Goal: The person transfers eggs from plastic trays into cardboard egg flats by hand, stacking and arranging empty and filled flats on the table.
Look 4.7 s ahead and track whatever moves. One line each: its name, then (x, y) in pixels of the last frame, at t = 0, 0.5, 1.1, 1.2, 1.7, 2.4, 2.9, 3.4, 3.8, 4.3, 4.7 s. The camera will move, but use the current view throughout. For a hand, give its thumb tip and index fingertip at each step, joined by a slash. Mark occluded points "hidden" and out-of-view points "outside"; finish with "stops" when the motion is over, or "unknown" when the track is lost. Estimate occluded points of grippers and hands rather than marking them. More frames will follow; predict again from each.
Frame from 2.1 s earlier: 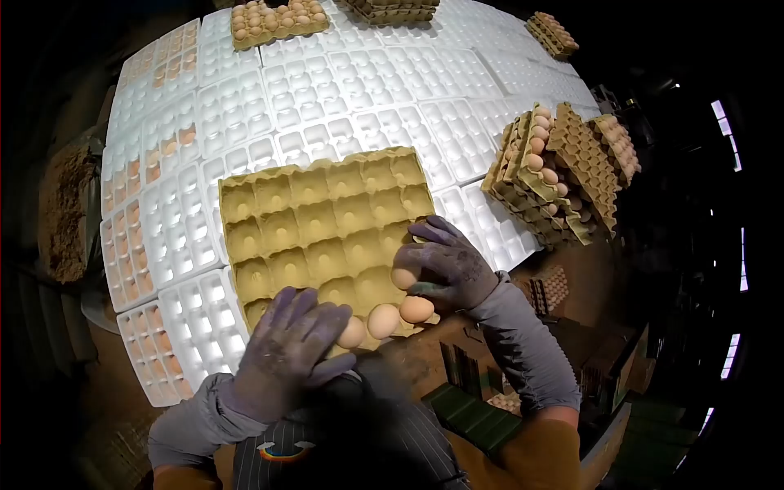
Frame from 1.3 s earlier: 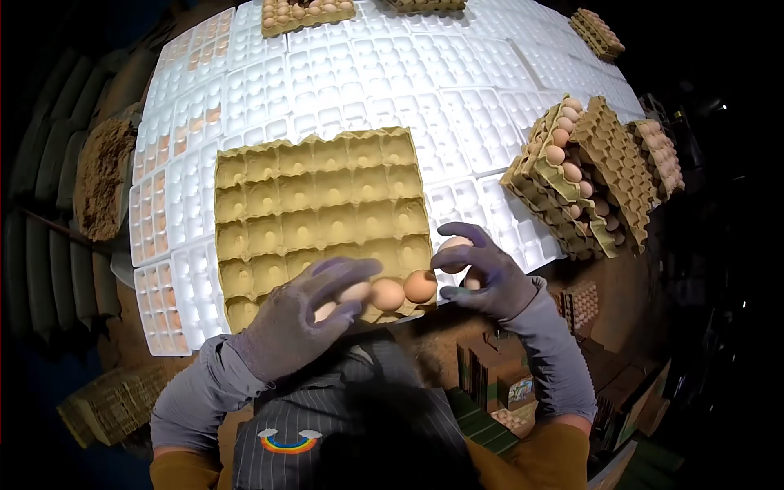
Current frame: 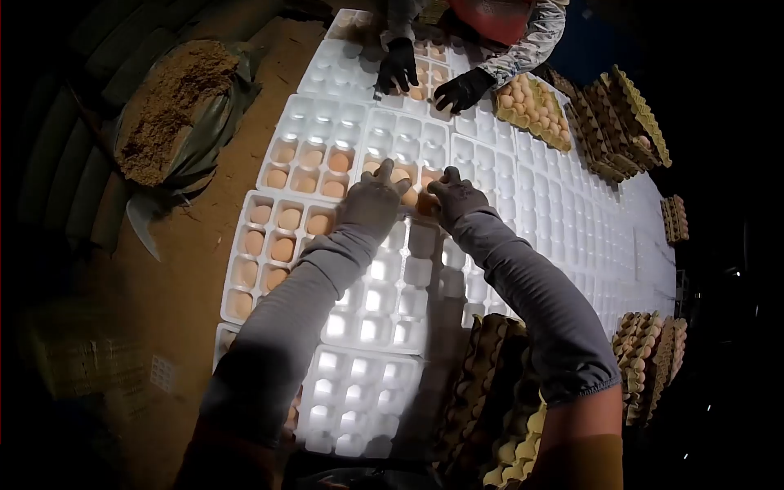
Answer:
yellow cardboard egg flat: (514, 410) (514, 410) (514, 410) (543, 407) (616, 369) (680, 379) (668, 369) (670, 361) (662, 367) stops
handful of brown eggs: (394, 184) (354, 233) (358, 250) (358, 250) hidden hidden hidden hidden hidden hidden hidden
handful of brown eggs: (426, 194) (422, 220) (408, 242) (408, 242) hidden hidden hidden hidden hidden hidden hidden
handful of brown eggs: hidden hidden hidden hidden hidden hidden hidden (545, 465) (517, 461) (486, 459) (479, 463)
handful of brown eggs: hidden hidden hidden hidden hidden hidden hidden (524, 424) (524, 424) (521, 420) (490, 441)
left hand: (406, 208)/(404, 179) (367, 246)/(362, 224) (374, 270)/(370, 239) (413, 333)/(406, 294) (607, 464)/(610, 413) (617, 428)/(626, 401) (607, 433)/(616, 410) (564, 445)/(566, 429) (498, 446)/(513, 424) (486, 455)/(507, 437) (473, 476)/(484, 454)
right hand: (435, 212)/(433, 193) (413, 248)/(414, 232) (574, 290)/(575, 257) (623, 352)/(632, 331) (649, 427)/(658, 403) (662, 415)/(675, 404) (655, 383)/(667, 371) (650, 396)/(662, 381) (613, 424)/(621, 416) (528, 448)/(537, 425) (503, 465)/(512, 450)

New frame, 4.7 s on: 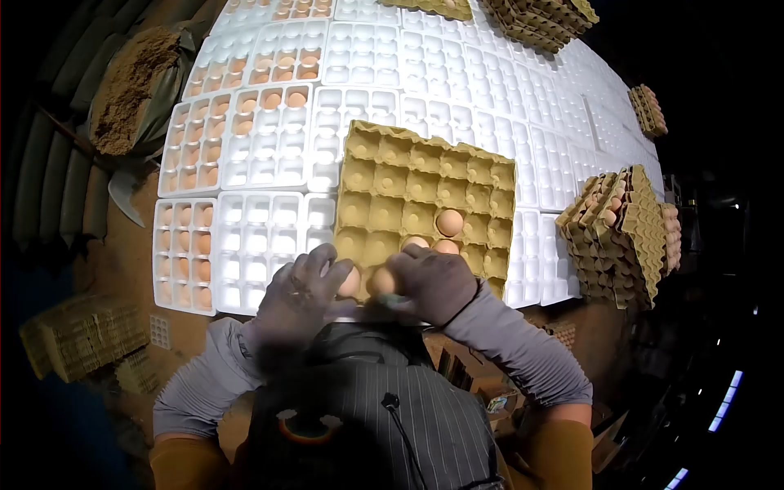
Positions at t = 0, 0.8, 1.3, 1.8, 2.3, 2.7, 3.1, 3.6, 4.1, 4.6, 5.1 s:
yellow cardboard egg flat: (425, 214) (425, 214) (425, 214) (425, 214) (425, 214) (425, 214) (425, 214) (425, 214) (432, 225) (501, 226) (691, 238)
handful of brown eggs: (345, 281) (406, 220) (248, 146) (240, 144) (240, 160) (240, 160) (240, 160) (240, 160) (240, 160) hidden hidden
handful of brown eggs: (390, 279) (448, 214) (350, 127) (292, 129) (280, 137) (280, 137) (280, 137) (280, 137) (280, 137) hidden hidden
brown egg: hidden hidden (400, 271) (400, 271) (400, 271) (400, 271) (418, 264) (235, 192) (250, 164) hidden hidden
brown egg: hidden hidden hidden hidden hidden (437, 245) (497, 231) (277, 178) (275, 162) hidden hidden
left hand: (348, 306)/(346, 265) (414, 263)/(408, 237) (244, 140)/(241, 135) (238, 144)/(236, 128) (242, 162)/(238, 135) (348, 264)/(359, 235) (411, 272)/(407, 246) (239, 202)/(229, 179) (316, 228)/(306, 188) (412, 182)/(419, 152) (499, 150)/(475, 117)
right hand: (388, 293)/(399, 274) (459, 236)/(456, 203) (334, 145)/(333, 113) (282, 144)/(282, 133) (258, 110)/(258, 91) (445, 259)/(447, 232) (519, 239)/(499, 206) (288, 186)/(278, 165) (507, 213)/(539, 195) (565, 298)/(573, 277) (671, 273)/(678, 251)

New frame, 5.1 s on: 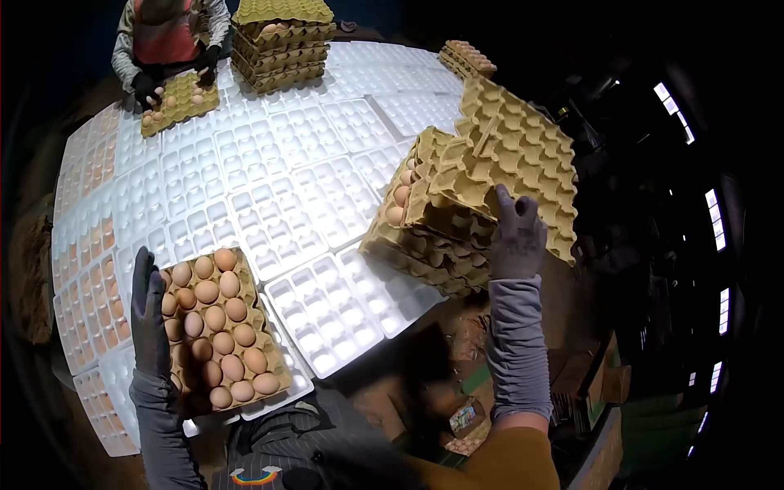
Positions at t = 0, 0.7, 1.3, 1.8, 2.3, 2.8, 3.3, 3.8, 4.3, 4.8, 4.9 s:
yellow cardboard egg flat: (514, 162) (461, 187) stops
yellow cardboard egg flat: (220, 331) (220, 331) (218, 334) (287, 302) (272, 305) stops
handful of brown eggs: hidden (150, 309) (150, 309) (150, 309) (217, 272) (191, 287) (211, 290) (180, 380) (107, 372) (117, 376) (119, 381)
handful of brown eggs: hidden (168, 303) (168, 303) (168, 303) (233, 260) (244, 268) (247, 286) (226, 322) (126, 340) (135, 366) (140, 376)
left hand: (150, 279)/(143, 254) (129, 366)/(125, 351) (148, 346)/(156, 339) (241, 346)/(226, 317) (207, 271)/(201, 252) (172, 259)/(183, 260) (220, 306)/(214, 284) (148, 371)/(175, 371) (106, 382)/(93, 369) (126, 381)/(110, 367) (129, 378)/(113, 364)
right hand: (507, 225)/(496, 194) (475, 240)/(468, 220) (247, 316)/(246, 313) (341, 282)/(331, 266) (227, 264)/(214, 248) (241, 293)/(238, 271) (247, 302)/(243, 293) (213, 327)/(206, 318) (125, 369)/(109, 356) (133, 390)/(114, 371) (141, 398)/(124, 379)

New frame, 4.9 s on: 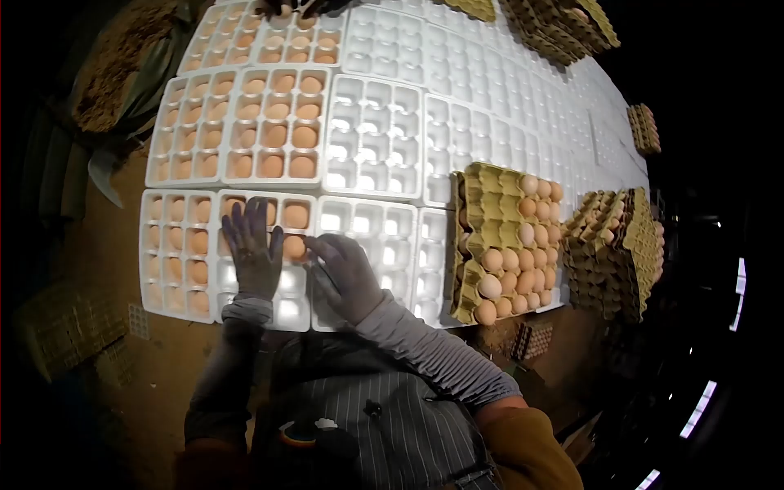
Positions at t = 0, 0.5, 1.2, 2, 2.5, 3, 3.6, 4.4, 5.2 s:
handful of brown eggs: (489, 287) (513, 280) (517, 294) (466, 322) (206, 294) (224, 299) hidden hidden hidden
handful of brown eggs: (508, 284) (528, 272) (524, 287) (543, 303) (287, 293) (264, 294) hidden hidden hidden
handful of brown eggs: hidden (529, 198) (529, 198) (529, 198) (529, 198) (529, 198) (529, 198) (539, 200) (501, 273)
left hand: (276, 230)/(263, 203) (497, 272)/(509, 247) (503, 296)/(499, 273) (448, 307)/(447, 297) (222, 296)/(209, 279) (267, 305)/(255, 281) (538, 213)/(542, 193) (555, 205)/(547, 191) (530, 252)/(509, 263)
right hand: (317, 272)/(311, 240) (515, 264)/(518, 244) (510, 290)/(510, 275) (525, 321)/(529, 294) (300, 292)/(293, 272) (275, 312)/(261, 287) (500, 321)/(507, 306) (557, 183)/(564, 191) (549, 222)/(554, 198)

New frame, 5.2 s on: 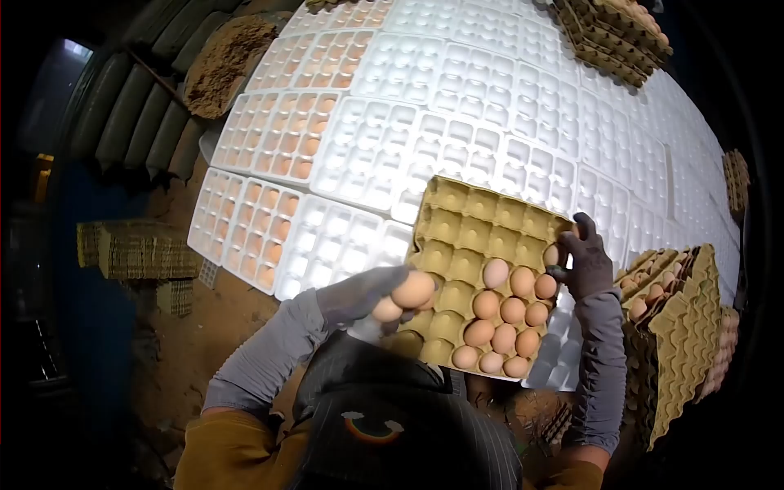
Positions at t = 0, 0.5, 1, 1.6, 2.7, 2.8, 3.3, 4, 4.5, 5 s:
handful of brown eggs: (404, 296) (307, 207) (303, 225) (317, 224) (317, 224) (317, 224) (317, 224) (317, 224) (317, 224) hidden
handful of brown eggs: (561, 247) (385, 242) (342, 225) (354, 241) (354, 241) (354, 241) (354, 241) (354, 241) (354, 241) hidden
handful of brown eggs: hidden hidden hidden (467, 322) (497, 321) (494, 321) (523, 306) (352, 338) (265, 261) (287, 274)
handful of brown eggs: hidden hidden hidden (517, 283) (579, 310) (550, 303) (537, 306) (448, 344) (316, 268) (317, 297)
left hand: (412, 273)/(428, 292) (307, 224)/(301, 200) (299, 245)/(301, 216) (428, 275)/(444, 255) (497, 315)/(496, 284) (490, 318)/(494, 287) (517, 316)/(521, 298) (356, 328)/(370, 319) (281, 278)/(284, 260) (321, 297)/(323, 275)
right hand: (554, 271)/(564, 238) (365, 261)/(373, 228) (332, 233)/(330, 205) (512, 289)/(517, 262) (563, 328)/(574, 287) (543, 326)/(549, 295) (542, 322)/(547, 303) (442, 360)/(439, 323) (311, 285)/(303, 265) (325, 322)/(326, 298)

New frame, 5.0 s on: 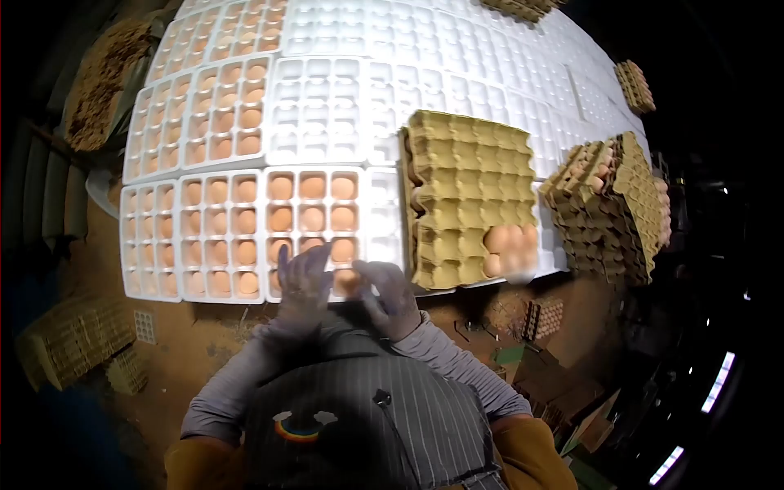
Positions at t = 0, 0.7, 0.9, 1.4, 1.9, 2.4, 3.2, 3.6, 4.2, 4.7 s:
yellow cardboard egg flat: (473, 198) (473, 198) (473, 198) (473, 198) (473, 198) (473, 198) (473, 198) (473, 197) (673, 194) (637, 204)
handful of brown eggs: (289, 263) (363, 260) (363, 260) (363, 260) (363, 260) hidden hidden hidden hidden hidden
handful of brown eggs: (343, 269) (388, 261) (388, 261) (388, 261) (388, 261) hidden hidden hidden hidden hidden
handful of brown eggs: (496, 251) (507, 235) (505, 260) (527, 251) (520, 254) (278, 169) (290, 132) stops
handful of brown eggs: (524, 245) (559, 223) (534, 236) (570, 242) (567, 238) (370, 142) (342, 134) stops
left hand: (328, 275)/(327, 248) (505, 231)/(506, 229) (508, 279)/(501, 251) (528, 271)/(531, 251) (537, 268)/(523, 236) (296, 182)/(276, 156) (326, 101)/(320, 72) (453, 231)/(414, 186) (673, 184)/(664, 128) (650, 181)/(619, 151)
right hand: (364, 293)/(363, 263) (566, 216)/(557, 206) (533, 243)/(534, 221) (570, 240)/(562, 225) (590, 224)/(556, 221) (363, 168)/(363, 130) (379, 113)/(373, 81) (530, 218)/(535, 204) (683, 261)/(700, 242) (657, 248)/(645, 238)

